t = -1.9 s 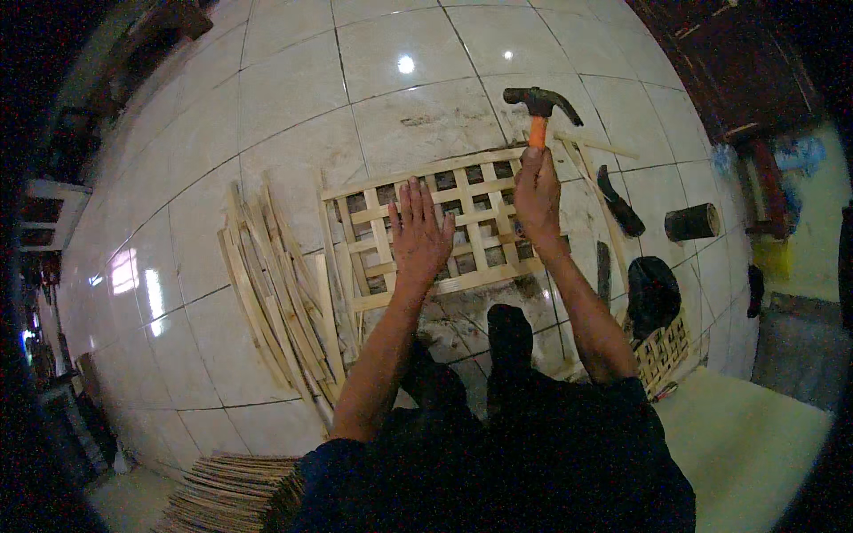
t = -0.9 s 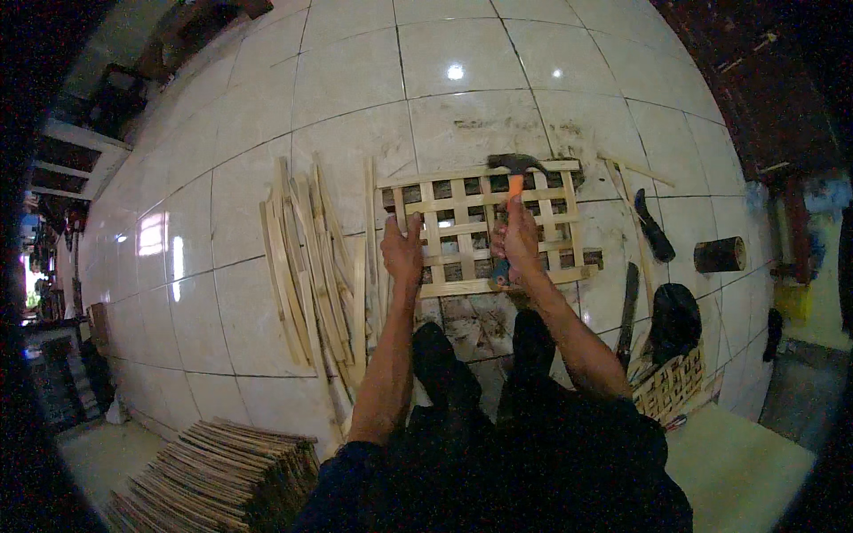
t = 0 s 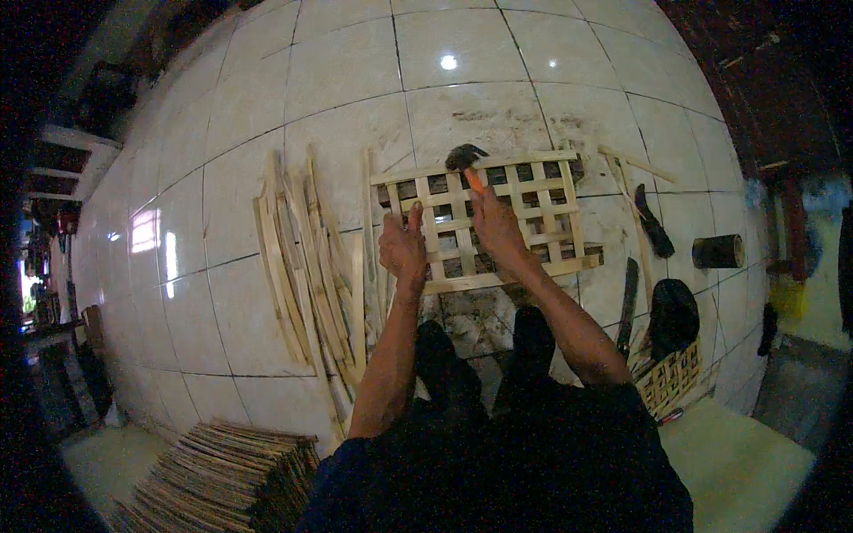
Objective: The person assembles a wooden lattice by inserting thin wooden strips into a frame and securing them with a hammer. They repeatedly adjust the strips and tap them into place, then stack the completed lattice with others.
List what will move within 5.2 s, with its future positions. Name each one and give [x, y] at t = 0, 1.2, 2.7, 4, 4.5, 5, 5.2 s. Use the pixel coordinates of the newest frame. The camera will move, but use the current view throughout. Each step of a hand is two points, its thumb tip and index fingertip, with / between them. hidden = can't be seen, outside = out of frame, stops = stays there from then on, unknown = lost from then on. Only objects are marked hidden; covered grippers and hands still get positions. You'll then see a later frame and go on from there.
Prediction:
claw hammer with orange handle: [473, 180] [446, 183] [502, 217] hidden hidden hidden hidden
woven wooden lattice with edge rails: [480, 224] [495, 225] [492, 222] [496, 198] [483, 201] [477, 207] [476, 212]
left hand: [420, 206]/[401, 227] [422, 215]/[411, 228] [416, 212]/[413, 223] [327, 165]/[367, 168] [348, 183]/[370, 180] [352, 193]/[369, 188] [343, 195]/[361, 191]
right hand: [473, 193]/[482, 198] [446, 191]/[445, 205] [501, 231]/[511, 230] [617, 194]/[593, 198] [602, 183]/[577, 195] [614, 184]/[574, 194] [608, 187]/[569, 200]

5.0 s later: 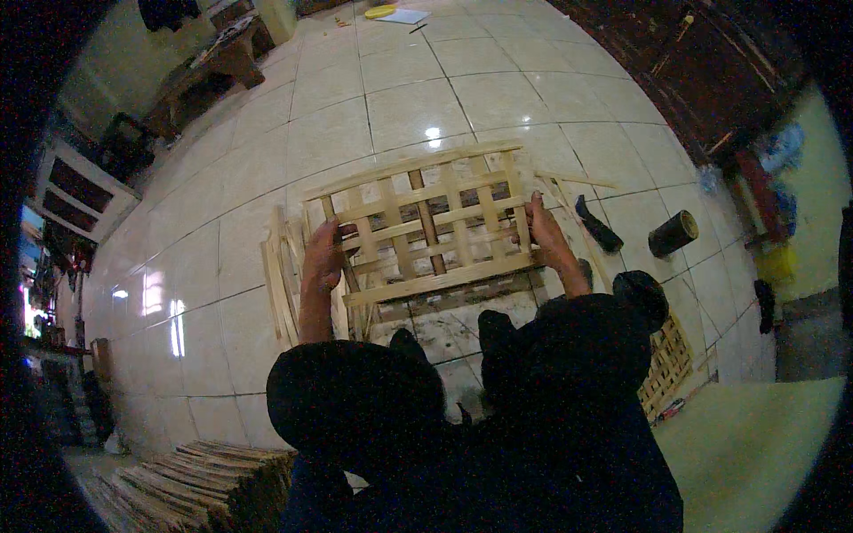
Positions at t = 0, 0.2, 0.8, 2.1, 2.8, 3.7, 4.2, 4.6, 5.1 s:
woven wooden lattice with edge rails: [426, 224] [425, 226] [428, 223] [418, 214] [471, 187] [418, 204] [407, 209] [409, 219] [448, 242]
left hand: [336, 219]/[349, 218] [329, 218]/[343, 219] [341, 220]/[344, 223] [329, 220]/[342, 219] [353, 240]/[359, 236] [362, 218]/[372, 218] [358, 226]/[368, 223] [358, 239]/[367, 238] [399, 261]/[410, 265]
right hand: [539, 191]/[513, 210] [533, 193]/[508, 215] [510, 227]/[508, 217] [553, 205]/[550, 207] [526, 179]/[523, 173] [497, 202]/[487, 208] [483, 217]/[476, 217] [483, 236]/[479, 234] [480, 117]/[479, 136]

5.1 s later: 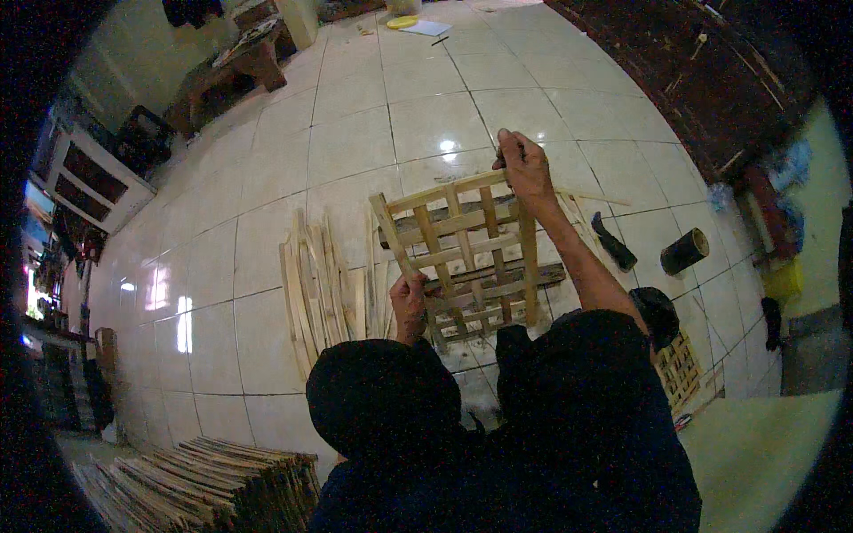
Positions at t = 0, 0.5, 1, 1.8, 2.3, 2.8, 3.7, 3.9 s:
woven wooden lattice with edge rails: [467, 253] [463, 256] [463, 251] [241, 150] [188, 163] [142, 131] hidden hidden
left hand: [417, 271]/[427, 275] [411, 265]/[421, 279] [414, 263]/[422, 278] [267, 195]/[260, 177] [167, 249]/[145, 258] [229, 196]/[229, 140] unknown
right hand: [502, 134]/[499, 152] [501, 140]/[503, 156] [507, 141]/[500, 154] [330, 244]/[301, 197] [275, 110]/[303, 130] [234, 99]/[242, 127] [259, 230]/[274, 220] [270, 216]/[283, 201]

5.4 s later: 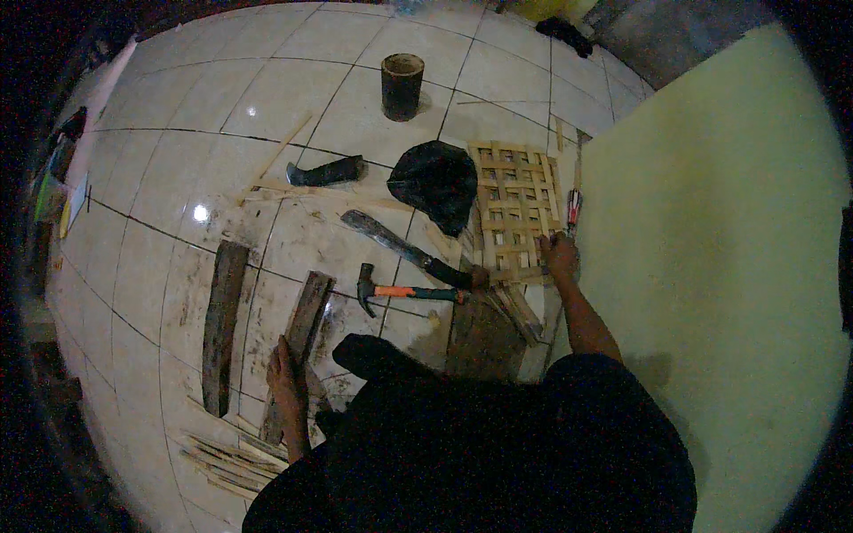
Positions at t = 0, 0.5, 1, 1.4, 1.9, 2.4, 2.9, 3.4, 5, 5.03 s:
woven wooden lattice: [516, 213] [554, 164] [267, 307] [250, 355] [248, 348] [253, 347] [258, 346] [251, 345] stops
left hand: [291, 363]/[280, 339] [300, 363]/[282, 337] [215, 388]/[210, 372] [246, 414]/[246, 414] [216, 397]/[217, 394] [224, 396]/[229, 390] [217, 390]/[214, 398] [232, 401]/[225, 410] [269, 415]/[248, 425] [277, 417]/[256, 426]
right hand: [542, 244]/[552, 240] [589, 190]/[602, 191] [296, 242]/[272, 227] [232, 295]/[218, 285] [237, 248]/[237, 223] [281, 273]/[280, 249] [299, 276]/[296, 256] [284, 267]/[280, 252] [292, 276]/[289, 256] [294, 277]/[291, 258]

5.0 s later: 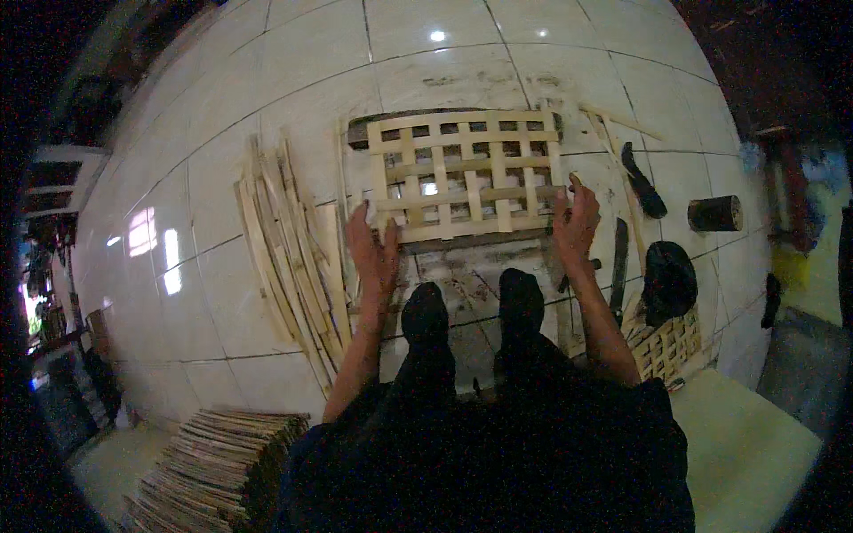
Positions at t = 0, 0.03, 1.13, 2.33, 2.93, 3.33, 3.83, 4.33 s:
claw hammer with orange handle: [570, 282] [570, 282] [586, 292] [488, 173] [488, 197] [537, 152] [589, 170] [576, 180]
left hand: [391, 223]/[362, 204] [394, 233]/[367, 214] [455, 237]/[456, 212] [444, 238]/[437, 220] [444, 235]/[439, 221] [440, 239]/[434, 216] [435, 238]/[446, 215] [435, 236]/[446, 214]
right hand: [561, 192]/[572, 179] [562, 195]/[572, 182] [585, 295]/[589, 285] [493, 188]/[482, 169] [496, 203]/[484, 181] [543, 163]/[539, 138] [594, 178]/[588, 159] [581, 193]/[572, 171]

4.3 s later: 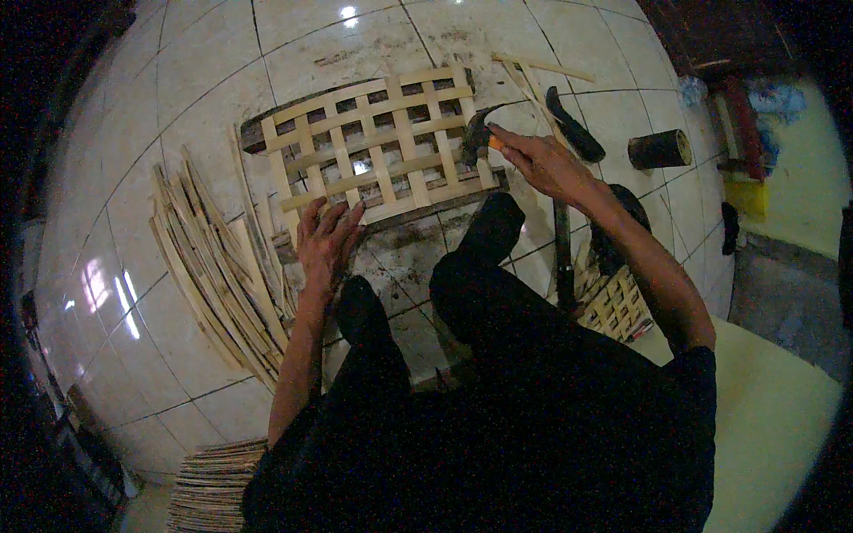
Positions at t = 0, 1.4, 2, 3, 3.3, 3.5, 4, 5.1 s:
claw hammer with orange handle: [496, 141] hidden [550, 213] stops
thin wooden strip: [256, 282] [264, 312] [343, 238] [393, 213] [392, 215] [396, 209] [394, 224] [409, 232]
left hand: [355, 230]/[360, 206] [270, 281]/[261, 278] [327, 235]/[329, 217] [287, 196]/[289, 192] [285, 193]/[287, 187] [281, 191]/[283, 183] [282, 185]/[286, 182] [310, 268]/[302, 266]
right hand: [504, 154]/[490, 132] [522, 195]/[519, 171] [405, 164]/[405, 159] [499, 185]/[500, 180] [501, 184]/[507, 170] [511, 166]/[511, 159] [502, 182]/[500, 181] [515, 173]/[520, 173]

